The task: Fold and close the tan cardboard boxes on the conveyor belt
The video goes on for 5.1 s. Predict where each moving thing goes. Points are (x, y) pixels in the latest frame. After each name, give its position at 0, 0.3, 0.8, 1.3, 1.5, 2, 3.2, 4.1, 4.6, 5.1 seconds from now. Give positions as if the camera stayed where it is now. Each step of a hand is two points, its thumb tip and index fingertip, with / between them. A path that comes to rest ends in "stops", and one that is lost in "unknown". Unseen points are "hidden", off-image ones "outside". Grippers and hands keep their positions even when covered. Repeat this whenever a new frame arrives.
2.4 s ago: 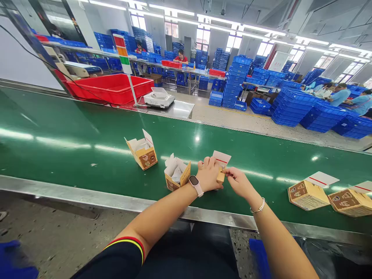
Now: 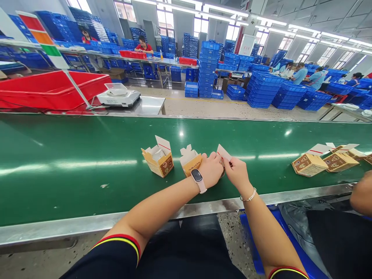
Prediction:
tan cardboard box: (223, 161) (230, 167) (247, 176) (229, 175) (216, 172) (161, 161) (199, 179) (205, 187) (212, 186) (223, 182)
tan cardboard box: (191, 161) (191, 161) (191, 161) (212, 168) (198, 167) (131, 157) (259, 159) stops
tan cardboard box: (159, 159) (159, 159) (159, 159) (194, 164) (179, 167) (104, 165) stops
left hand: (219, 170)/(220, 170) (222, 174)/(221, 178) (195, 179)/(176, 163) (197, 173)/(199, 148) (182, 177)/(183, 153) (126, 183)/(85, 174) (192, 191)/(189, 177) (198, 198)/(196, 181) (208, 207)/(203, 187) (222, 203)/(229, 180)
right hand: (224, 158)/(226, 168) (231, 164)/(229, 173) (258, 160)/(253, 160) (235, 156)/(233, 157) (222, 153)/(220, 154) (166, 142)/(167, 148) (198, 178)/(206, 191) (218, 196)/(210, 193) (214, 202)/(217, 178) (223, 197)/(224, 176)

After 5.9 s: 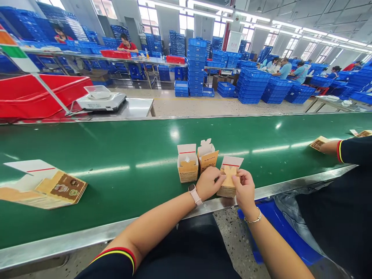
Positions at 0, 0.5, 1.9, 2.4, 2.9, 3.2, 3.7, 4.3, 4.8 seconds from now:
tan cardboard box: (228, 179) (236, 181) (260, 175) (268, 173) (273, 171) (279, 170) (297, 158) (306, 154) (306, 154)
tan cardboard box: (208, 157) (208, 157) (208, 157) (208, 157) (208, 157) (208, 157) (208, 157) (258, 161) (257, 159)
tan cardboard box: (187, 165) (187, 165) (187, 165) (187, 165) (187, 165) (187, 165) (253, 159) (230, 168) (237, 167)
left hand: (225, 177)/(221, 181) (237, 175)/(235, 170) (235, 195)/(239, 185) (221, 190)/(224, 184) (221, 192)/(225, 188) (229, 184)/(225, 168) (255, 173)/(247, 158) (227, 181)/(225, 161) (236, 185)/(225, 162)
right hand: (233, 176)/(236, 177) (239, 177)/(244, 171) (253, 185)/(272, 170) (279, 186)/(268, 173) (286, 176)/(276, 167) (270, 179)/(297, 166) (290, 160)/(315, 157) (263, 167)/(259, 161) (250, 167)/(260, 151)

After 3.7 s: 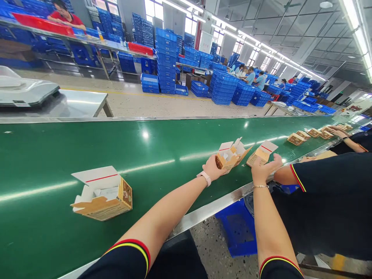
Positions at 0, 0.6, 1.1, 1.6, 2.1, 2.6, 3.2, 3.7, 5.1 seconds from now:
tan cardboard box: (260, 156) (267, 152) (267, 152) (267, 152) hidden hidden hidden hidden hidden
tan cardboard box: (239, 153) (227, 163) (225, 163) (230, 177) (190, 169) (164, 169) (31, 225) hidden (123, 191)
tan cardboard box: (226, 159) (203, 171) (210, 168) (216, 166) (186, 161) (170, 164) (98, 189) outside (23, 227)
tan cardboard box: (105, 196) (105, 196) (105, 196) (170, 172) (167, 163) (146, 170) (54, 199) outside outside
left hand: (227, 172)/(220, 158) (201, 184)/(199, 163) (210, 188)/(198, 164) (163, 192)/(150, 170) (170, 174)/(156, 159) (136, 204)/(114, 196) outside (6, 246)/outside (159, 174)/(151, 168)
right hand: (255, 156)/(273, 153) (234, 166)/(230, 160) (223, 167)/(231, 151) (235, 181)/(239, 165) (200, 171)/(203, 153) (188, 170)/(188, 152) (136, 193)/(148, 166) (68, 213)/(102, 174) (160, 174)/(166, 164)

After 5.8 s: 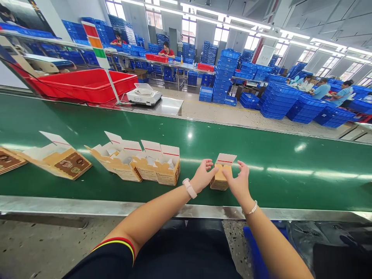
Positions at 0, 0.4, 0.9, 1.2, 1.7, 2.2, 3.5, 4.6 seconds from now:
tan cardboard box: (222, 174) (266, 162) (329, 178) stops
tan cardboard box: (169, 168) (169, 168) (203, 175) (219, 179) (227, 186) (241, 188) (263, 193) (281, 190)
left hand: (218, 169)/(213, 163) (184, 194)/(184, 189) (183, 188)/(184, 176) (216, 191)/(217, 192) (223, 185)/(220, 178) (230, 192)/(227, 179) (239, 206)/(244, 187) (246, 213)/(260, 203)
right hand: (219, 172)/(230, 163) (253, 167)/(257, 162) (202, 187)/(203, 170) (221, 188)/(215, 192) (224, 186)/(225, 178) (238, 183)/(235, 181) (245, 188)/(240, 185) (248, 196)/(262, 190)

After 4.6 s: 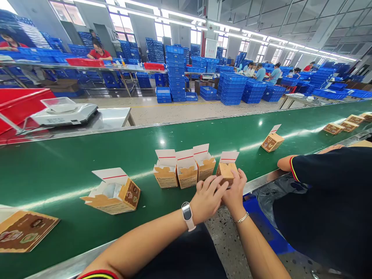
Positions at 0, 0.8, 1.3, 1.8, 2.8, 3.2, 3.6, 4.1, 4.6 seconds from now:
tan cardboard box: (227, 169) (279, 149) (279, 149) (279, 149) (279, 149) (279, 149) hidden hidden hidden
tan cardboard box: (205, 164) (225, 173) (232, 173) (243, 171) (263, 154) (263, 154) (263, 154) hidden hidden
tan cardboard box: (187, 170) (187, 170) (187, 170) (187, 170) (237, 156) (232, 151) (218, 147) (198, 149) (179, 152)
tan cardboard box: (166, 171) (166, 171) (166, 171) (166, 171) (220, 156) (215, 153) (201, 152) (178, 157) (156, 161)
tan cardboard box: (113, 194) (113, 194) (113, 194) (113, 194) (199, 160) (202, 152) (187, 154) (162, 160) (134, 167)
tan cardboard box: (23, 230) (23, 230) (23, 230) (23, 230) (23, 230) (23, 230) (156, 175) (139, 165) (104, 173)
tan cardboard box: hidden hidden hidden hidden outside outside outside outside (48, 192)
left hand: (218, 198)/(227, 183) (217, 190)/(216, 171) (225, 172)/(224, 165) (237, 167)/(233, 159) (201, 172)/(197, 152) (202, 196)/(201, 179) (153, 183)/(155, 166) (103, 202)/(35, 209) (91, 196)/(73, 175)
right hand: (218, 181)/(228, 171) (222, 180)/(227, 165) (228, 178)/(228, 174) (242, 168)/(246, 165) (247, 152)/(241, 149) (244, 147)/(233, 146) (227, 139)/(216, 142) (203, 140)/(195, 143) (182, 144)/(174, 147)

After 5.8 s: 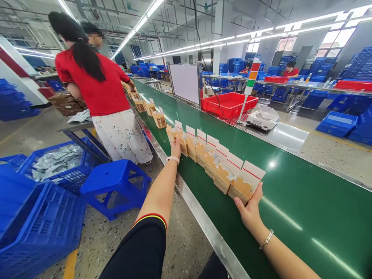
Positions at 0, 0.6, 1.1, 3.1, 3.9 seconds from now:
tan cardboard box: (245, 184) (213, 159) (211, 156) hidden hidden
tan cardboard box: (227, 174) (201, 153) (197, 149) (242, 195) (301, 268)
tan cardboard box: (214, 162) (193, 146) (189, 141) stops
tan cardboard box: (204, 153) (183, 134) (228, 179) stops
tan cardboard box: (194, 146) (177, 130) (210, 166) stops
tan cardboard box: (181, 140) (168, 127) stops
left hand: (177, 136)/(178, 138) (142, 182)/(142, 175) (154, 202)/(157, 194) (251, 210)/(232, 191) (308, 274)/(297, 242)
right hand: (234, 197)/(259, 182) (202, 167)/(222, 158) (208, 164)/(221, 150) outside/(336, 273) (313, 272)/(313, 256)

